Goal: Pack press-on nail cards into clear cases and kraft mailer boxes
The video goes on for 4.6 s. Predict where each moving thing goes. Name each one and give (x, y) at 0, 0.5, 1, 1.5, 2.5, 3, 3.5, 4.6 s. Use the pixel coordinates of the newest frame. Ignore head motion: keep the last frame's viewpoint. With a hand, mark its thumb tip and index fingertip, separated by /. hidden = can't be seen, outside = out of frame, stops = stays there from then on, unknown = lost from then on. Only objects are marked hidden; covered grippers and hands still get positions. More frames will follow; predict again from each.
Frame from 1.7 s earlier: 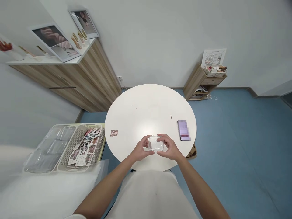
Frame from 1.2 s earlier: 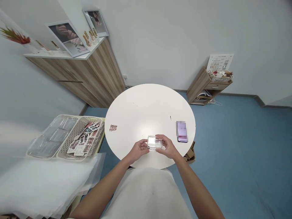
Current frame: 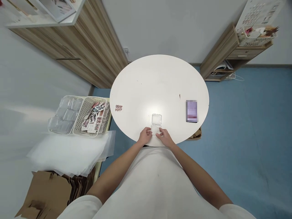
clear plastic hinged case: (156, 125) (156, 125) (156, 118) (156, 116) stops
press-on nail card: (119, 108) (119, 108) (119, 108) (119, 108) (119, 108) (119, 109) (119, 109) (153, 122)
left hand: (151, 136)/(151, 130) (150, 136)/(149, 129) (152, 130)/(151, 123) (152, 128)/(151, 120) (122, 120)/(122, 116) (118, 113)/(117, 104) (118, 114)/(118, 105) (150, 128)/(151, 117)
right hand: (157, 134)/(159, 128) (160, 133)/(163, 127) (158, 127)/(160, 121) (157, 125)/(159, 119) (142, 120)/(143, 113) (123, 114)/(125, 106) (125, 114)/(125, 106) (157, 128)/(157, 119)

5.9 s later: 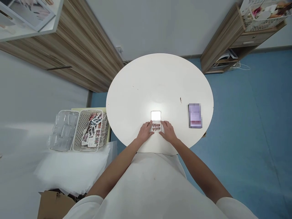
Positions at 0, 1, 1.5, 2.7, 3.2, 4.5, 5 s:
clear plastic hinged case: (156, 122) (143, 134) (135, 145) (138, 153) (152, 147) (154, 137) (126, 127)
press-on nail card: (156, 127) (144, 138) (136, 149) (139, 152) (152, 146) (154, 137) (126, 127)
left hand: (153, 132)/(153, 121) (141, 136)/(139, 136) (129, 148)/(131, 144) (132, 152)/(136, 146) (143, 144)/(149, 140) (149, 145)/(148, 137) (122, 132)/(121, 126)
right hand: (160, 132)/(161, 122) (149, 144)/(151, 133) (145, 149)/(145, 142) (145, 158)/(148, 146) (158, 152)/(161, 139) (159, 139)/(160, 133) (130, 132)/(133, 123)

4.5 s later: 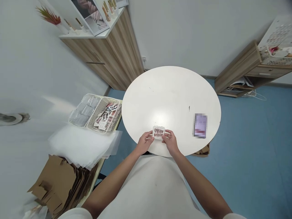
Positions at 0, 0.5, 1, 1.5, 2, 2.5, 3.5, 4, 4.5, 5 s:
clear plastic hinged case: (159, 133) (137, 119) (128, 111) (128, 109) stops
press-on nail card: (159, 133) (137, 119) (128, 111) (128, 109) stops
white foam wrapping sheet: (82, 144) (82, 144) (82, 144) (82, 144) (82, 144) (82, 144) (82, 144) (82, 144) (78, 143) (70, 144)
left hand: (153, 137)/(153, 131) (132, 122)/(132, 117) (125, 113)/(125, 111) (125, 113)/(125, 109) (124, 115)/(123, 109) (124, 124)/(126, 120) (87, 162)/(88, 157) (87, 153)/(88, 148) (96, 146)/(89, 141) (84, 147)/(85, 143)
right hand: (163, 135)/(165, 131) (139, 123)/(142, 117) (128, 115)/(133, 109) (127, 115)/(133, 108) (125, 118)/(134, 110) (125, 127)/(129, 121) (97, 158)/(98, 153) (90, 150)/(93, 143) (91, 143)/(95, 139) (81, 147)/(81, 143)

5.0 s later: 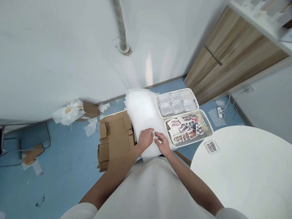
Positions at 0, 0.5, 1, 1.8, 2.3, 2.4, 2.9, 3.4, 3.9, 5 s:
clear plastic hinged case: (211, 147) (211, 147) (211, 147) (211, 147) (211, 147) (211, 147) (211, 147) (212, 147) (210, 148) (216, 206)
press-on nail card: (211, 147) (211, 147) (211, 147) (211, 147) (211, 147) (211, 147) (211, 147) (212, 147) (209, 148) (216, 206)
white foam wrapping sheet: (146, 120) (148, 132) (186, 165) (225, 201) (228, 197) (229, 199) stops
left hand: (152, 135)/(154, 131) (152, 159)/(155, 156) (169, 165)/(166, 150) (208, 186)/(214, 181) (213, 193)/(217, 186) (213, 196)/(216, 189) (213, 206)/(217, 193) (215, 169)/(216, 153) (215, 150)/(211, 144) (210, 213)/(218, 209)
right hand: (155, 140)/(154, 133) (170, 150)/(174, 141) (210, 204)/(207, 194) outside outside/(227, 215) outside/(228, 217) outside (218, 182)/(225, 176) (208, 160)/(216, 154) outside/(221, 218)

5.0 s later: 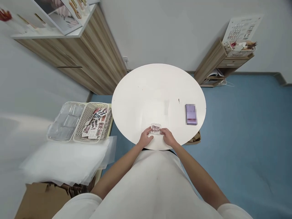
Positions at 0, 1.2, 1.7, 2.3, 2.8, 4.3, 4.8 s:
white foam wrapping sheet: (156, 120) (156, 123) (156, 120) (154, 119) (153, 119) (148, 127) (148, 127)
left hand: (151, 137)/(153, 129) (150, 137)/(153, 135) (152, 133)/(153, 131) (151, 122)/(153, 122) (154, 132)/(156, 123) (139, 130)/(138, 129) (146, 138)/(150, 129)
right hand: (166, 137)/(159, 130) (157, 140)/(156, 133) (159, 135)/(157, 131) (160, 122)/(159, 122) (160, 123)/(159, 122) (153, 128)/(152, 129) (155, 129)/(154, 127)

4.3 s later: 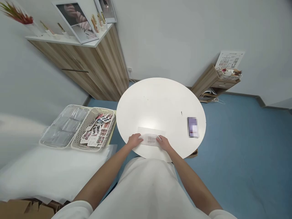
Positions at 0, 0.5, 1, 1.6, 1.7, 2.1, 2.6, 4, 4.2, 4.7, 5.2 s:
left hand: (142, 139)/(141, 138) (150, 149)/(154, 139) (147, 145)/(153, 139) (148, 144)/(154, 140) (150, 145)/(156, 140) (153, 147)/(159, 139) (150, 151)/(158, 146) (154, 144)/(155, 147) (152, 145)/(154, 141) (150, 148)/(152, 140) (152, 147)/(153, 138)
right hand: (157, 138)/(155, 139) (159, 139)/(157, 137) (161, 137)/(166, 132) (163, 142)/(165, 144) (165, 142)/(166, 144) (160, 142)/(159, 139) (159, 145)/(161, 136) (153, 148)/(150, 137) (152, 145)/(151, 136) (154, 145)/(154, 134) (153, 147)/(151, 138)

